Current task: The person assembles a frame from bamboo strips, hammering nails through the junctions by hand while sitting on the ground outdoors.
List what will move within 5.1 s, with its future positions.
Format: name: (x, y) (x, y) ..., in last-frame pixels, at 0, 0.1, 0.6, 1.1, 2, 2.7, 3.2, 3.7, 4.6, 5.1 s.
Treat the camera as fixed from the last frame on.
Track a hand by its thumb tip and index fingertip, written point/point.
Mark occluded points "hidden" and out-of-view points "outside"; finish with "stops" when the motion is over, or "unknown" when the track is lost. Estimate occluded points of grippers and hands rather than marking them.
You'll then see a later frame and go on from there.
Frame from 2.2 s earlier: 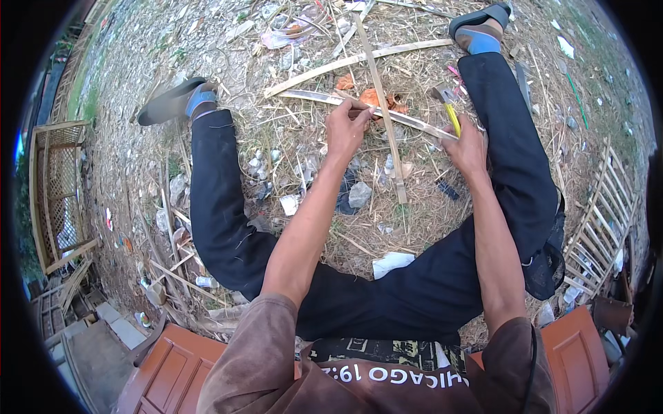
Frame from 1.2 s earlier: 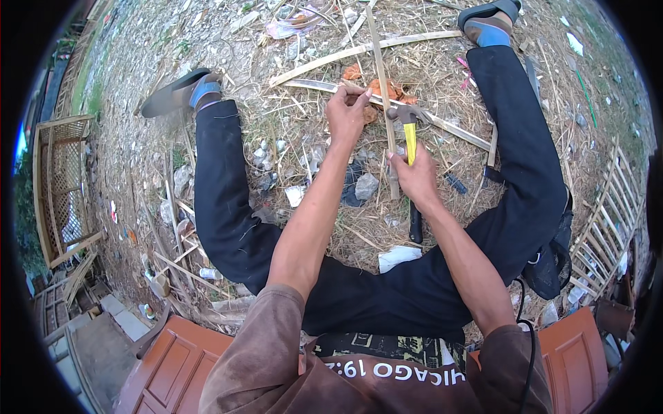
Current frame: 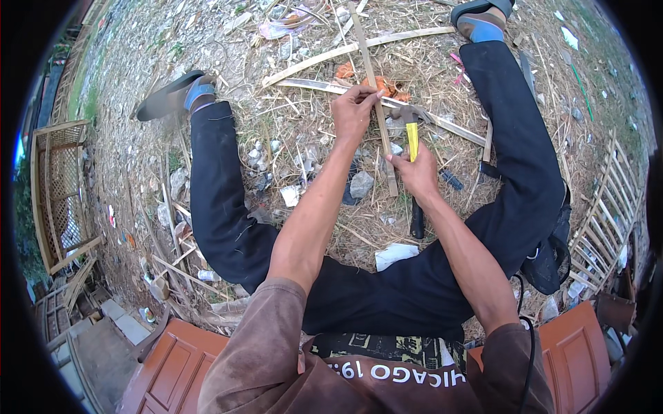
claw hammer with yellow and black handle: (413, 157) (412, 157) (412, 153) (416, 152) (439, 112) (440, 115) (439, 115) (427, 117) (412, 107) (414, 106)
left hand: (381, 93)/(376, 91) (377, 90)/(373, 89) (374, 87)/(370, 83) (371, 90)/(367, 87) (381, 104)/(377, 105) (372, 86)/(367, 85) (374, 86)/(371, 86) (381, 92)/(370, 80) (379, 93)/(361, 85) (382, 90)/(362, 79)
right hand: (388, 158)/(405, 155) (385, 157)/(403, 155) (383, 150)/(403, 149) (385, 148)/(406, 150) (424, 110)/(438, 104) (422, 110)/(437, 110) (422, 109)/(435, 110) (414, 108)/(417, 105) (404, 103)/(404, 89) (406, 107)/(407, 95)

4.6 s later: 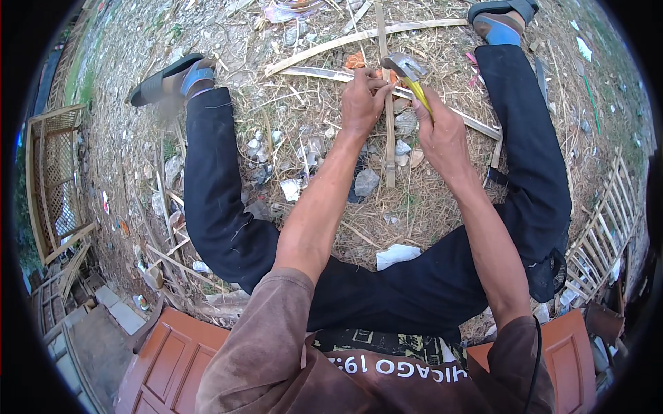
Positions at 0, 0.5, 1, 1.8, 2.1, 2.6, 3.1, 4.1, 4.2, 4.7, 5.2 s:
claw hammer with yellow and black handle: (427, 108) (428, 106) (429, 108) (424, 109) (436, 118) (445, 112) (440, 113) (441, 114) (443, 113) (443, 113) (433, 109)
left hand: (389, 87)/(371, 77) (393, 85)/(373, 72) (395, 87)/(378, 74) (392, 86)/(375, 70) (393, 87)/(380, 72) (392, 87)/(389, 82) (391, 88)/(387, 82) (388, 86)/(389, 73) (390, 86)/(391, 72) (392, 87)/(392, 73) (392, 86)/(387, 80)
right hand: (419, 102)/(420, 87) (420, 106)/(422, 94) (423, 107)/(425, 96) (421, 105)/(423, 94) (429, 117)/(429, 108) (433, 102)/(434, 96) (428, 103)/(429, 99) (431, 107)/(431, 104) (431, 108)/(433, 106) (433, 107)/(435, 105) (423, 104)/(425, 96)

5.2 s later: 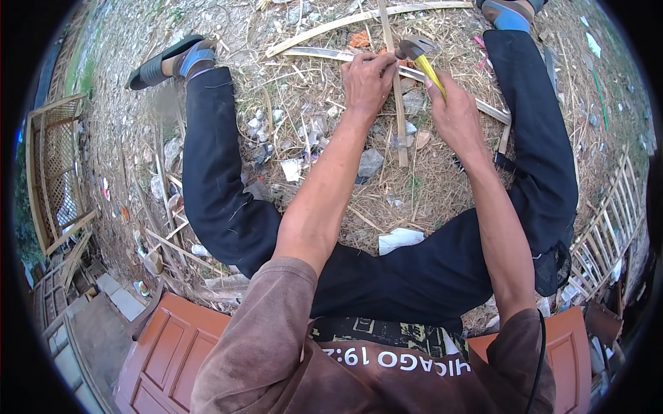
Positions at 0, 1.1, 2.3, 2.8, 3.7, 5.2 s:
claw hammer with yellow and black handle: (440, 90) (440, 83) (445, 96) (455, 104) (449, 95) (449, 97)
left hand: (398, 66)/(393, 60) (400, 64)/(394, 59) (403, 67)/(394, 58) (404, 95)/(386, 54) stops
right hand: (430, 84)/(432, 76) (431, 80)/(436, 72) (434, 87)/(439, 80) (449, 105)/(448, 94) (439, 100)/(443, 80) (439, 103)/(442, 79)

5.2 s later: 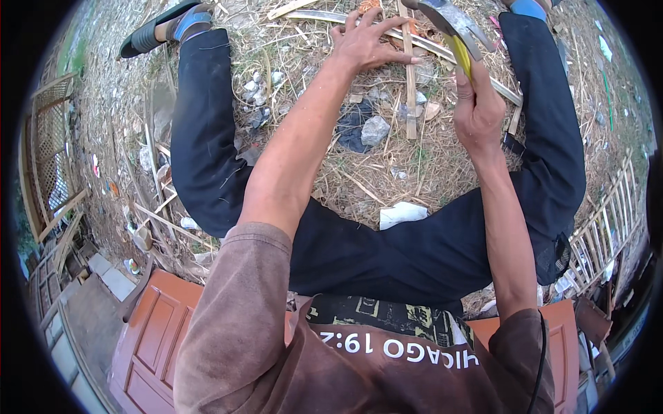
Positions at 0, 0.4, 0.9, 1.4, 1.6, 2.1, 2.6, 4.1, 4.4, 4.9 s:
claw hammer with yellow and black handle: (466, 68) (449, 69) (453, 63) (473, 85) (476, 90) (470, 94) (463, 92) (427, 92) (429, 91) (423, 77)
straight tan bamboo strip: (407, 38) (407, 41) (411, 39) (407, 41) (408, 41) (400, 40) (352, 41) (408, 66) (409, 68) (403, 51)
left hand: (415, 69)/(398, 20) (409, 69)/(395, 22) (413, 69)/(399, 21) (411, 69)/(404, 28) (417, 62)/(409, 32) (408, 35)/(402, 26) (361, 9)/(373, 11) (408, 58)/(402, 53) (409, 57)/(404, 52) (410, 45)/(406, 34)
right hand: (455, 73)/(460, 49) (446, 73)/(450, 52) (447, 70)/(448, 49) (462, 73)/(465, 72) (465, 75)/(465, 80) (460, 80)/(459, 83) (452, 81)/(453, 81) (405, 96)/(416, 92) (407, 93)/(418, 86) (401, 69)/(410, 61)

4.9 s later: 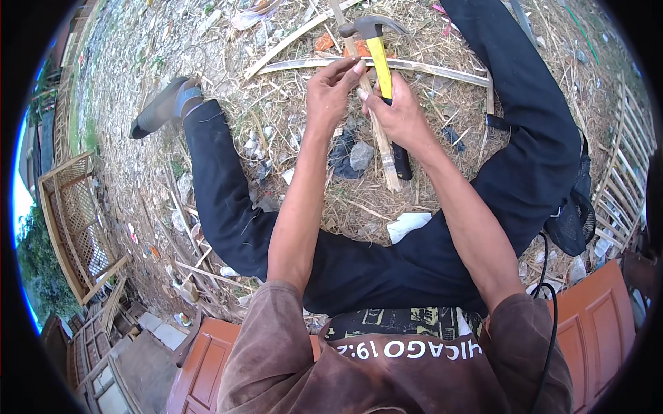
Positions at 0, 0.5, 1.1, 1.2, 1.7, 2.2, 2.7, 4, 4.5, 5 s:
claw hammer with yellow and black handle: (386, 93) (434, 101) (449, 85) (449, 81) (435, 95) (428, 117) (429, 114) (409, 119) (391, 122) (392, 123)
straight tan bamboo strip: (362, 77) (362, 68) (360, 66) (363, 67) (342, 90) (328, 111) (319, 114) stops
curved grey-streaked bamboo strip: (373, 62) (373, 62) (372, 63) (372, 65) (353, 97) (344, 117) (342, 115) stops
curved pale bamboo strip: (326, 16) (326, 16) (320, 23) (320, 28) (290, 67) (288, 75) stops
left hand: (364, 69)/(360, 59) (364, 61)/(362, 59) (362, 60)/(356, 57) (364, 63)/(357, 59) (347, 94)/(340, 92) (331, 115)/(325, 115) (326, 120)/(320, 122) (336, 125)/(319, 112) (336, 126)/(322, 112) (344, 136)/(321, 109)
right hand: (363, 94)/(371, 83) (411, 91)/(418, 99) (435, 71)/(438, 78) (435, 67)/(438, 75) (416, 85)/(423, 92) (410, 109)/(415, 114) (411, 107)/(412, 110) (395, 118)/(395, 120) (378, 123)/(382, 115) (379, 126)/(380, 113)

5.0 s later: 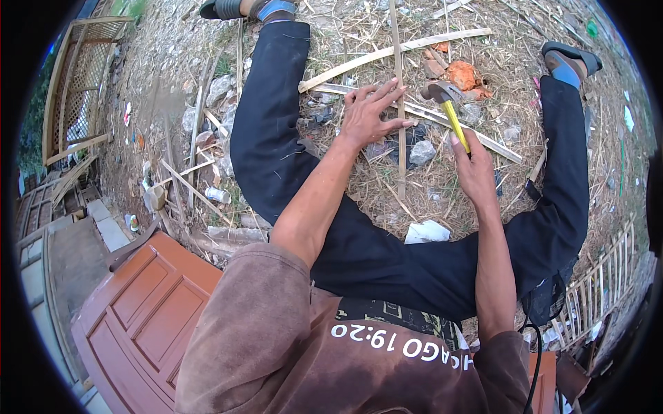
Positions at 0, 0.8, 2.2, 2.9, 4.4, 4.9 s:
claw hammer with yellow and black handle: (463, 143) (443, 141) (453, 148) (450, 151) (441, 143) (455, 140)
left hand: (410, 128)/(403, 94) (413, 129)/(400, 84) (414, 120)/(404, 87) (409, 105)/(404, 88) (412, 109)/(405, 94) (415, 115)/(404, 91)
right hand: (454, 138)/(456, 129) (438, 144)/(441, 136) (444, 146)/(448, 136) (442, 146)/(444, 136) (433, 141)/(437, 135) (447, 136)/(449, 128)

